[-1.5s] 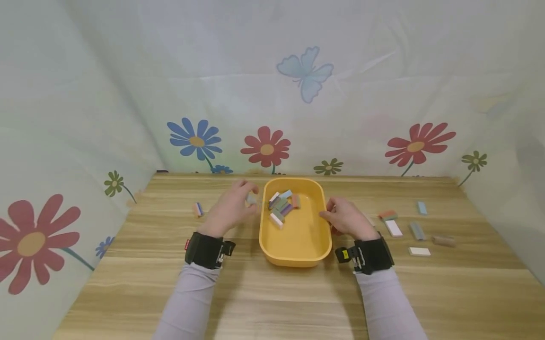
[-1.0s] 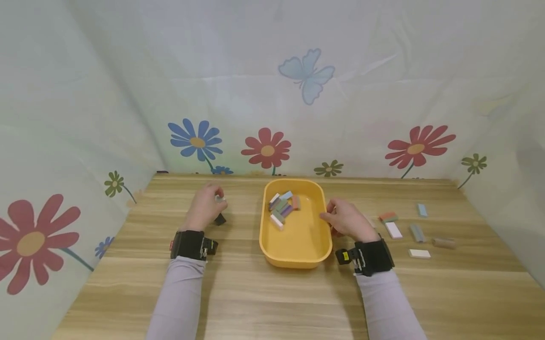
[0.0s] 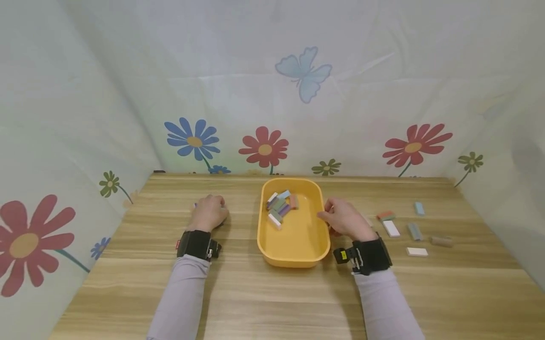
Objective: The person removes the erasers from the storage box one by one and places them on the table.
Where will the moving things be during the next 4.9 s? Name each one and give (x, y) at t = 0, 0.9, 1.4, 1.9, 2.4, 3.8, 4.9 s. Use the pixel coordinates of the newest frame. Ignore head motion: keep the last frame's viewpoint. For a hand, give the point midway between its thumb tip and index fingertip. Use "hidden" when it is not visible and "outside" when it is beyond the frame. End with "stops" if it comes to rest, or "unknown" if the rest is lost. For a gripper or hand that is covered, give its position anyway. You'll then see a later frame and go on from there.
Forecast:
wide white eraser: (274, 220) (274, 220) hidden hidden hidden (159, 227) (150, 237)
left hand: (230, 205) (275, 206) (289, 214) (287, 216) (284, 218) (171, 227) (160, 235)

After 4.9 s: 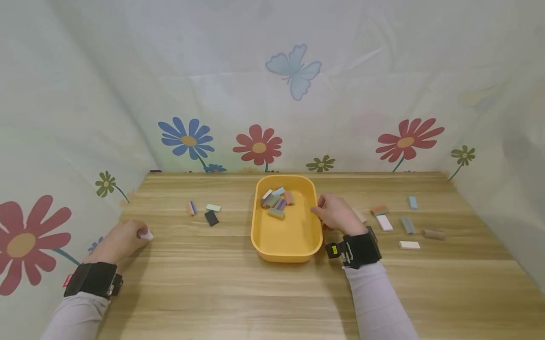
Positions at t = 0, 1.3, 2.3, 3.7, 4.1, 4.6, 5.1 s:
green and orange eraser: (277, 213) (277, 213) hidden (261, 192) (203, 194) (172, 207) hidden
left hand: (157, 234) (255, 206) (285, 211) (269, 200) (215, 199) (184, 211) (186, 215)

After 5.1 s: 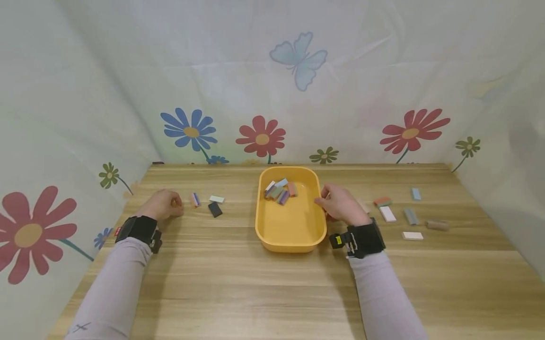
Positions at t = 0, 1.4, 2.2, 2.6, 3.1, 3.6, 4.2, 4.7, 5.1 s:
purple and green eraser: (284, 197) (284, 197) hidden hidden hidden (234, 205) (183, 231) (182, 238) (181, 239)
left hand: (189, 207) (292, 191) (297, 197) (294, 199) (297, 202) (245, 208) (193, 233) (189, 240) (192, 237)

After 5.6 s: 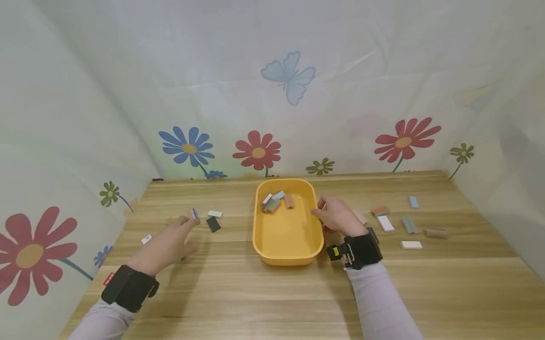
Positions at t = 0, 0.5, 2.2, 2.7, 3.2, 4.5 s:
salmon pink and green eraser: (289, 201) (289, 201) hidden hidden (296, 198) (195, 238)
left hand: (206, 232) (269, 208) unknown

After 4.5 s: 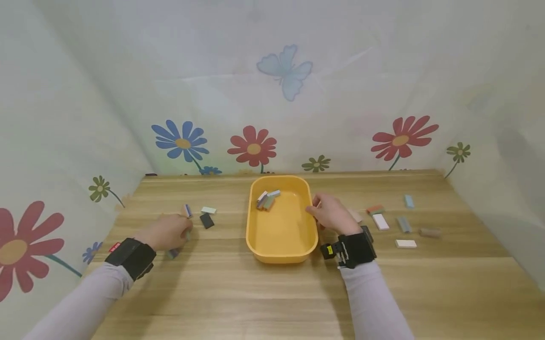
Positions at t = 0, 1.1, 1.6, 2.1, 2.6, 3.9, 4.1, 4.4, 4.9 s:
green and red eraser: (267, 203) (267, 203) (267, 203) hidden hidden (225, 205) (210, 232) (192, 258) (193, 261)
left hand: (195, 232) (203, 217) (256, 196) (280, 201) (281, 205) (236, 208) (220, 233) (206, 260) (206, 262)

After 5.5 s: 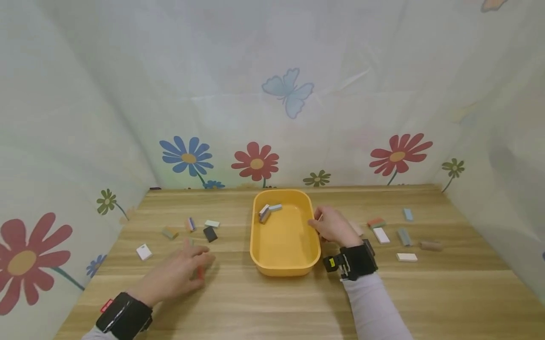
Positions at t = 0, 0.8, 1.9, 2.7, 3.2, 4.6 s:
brown and orange eraser: (265, 216) (265, 216) hidden hidden (221, 232) (219, 287)
left hand: (215, 266) (266, 215) (280, 211) (274, 211) (230, 236) (231, 283)

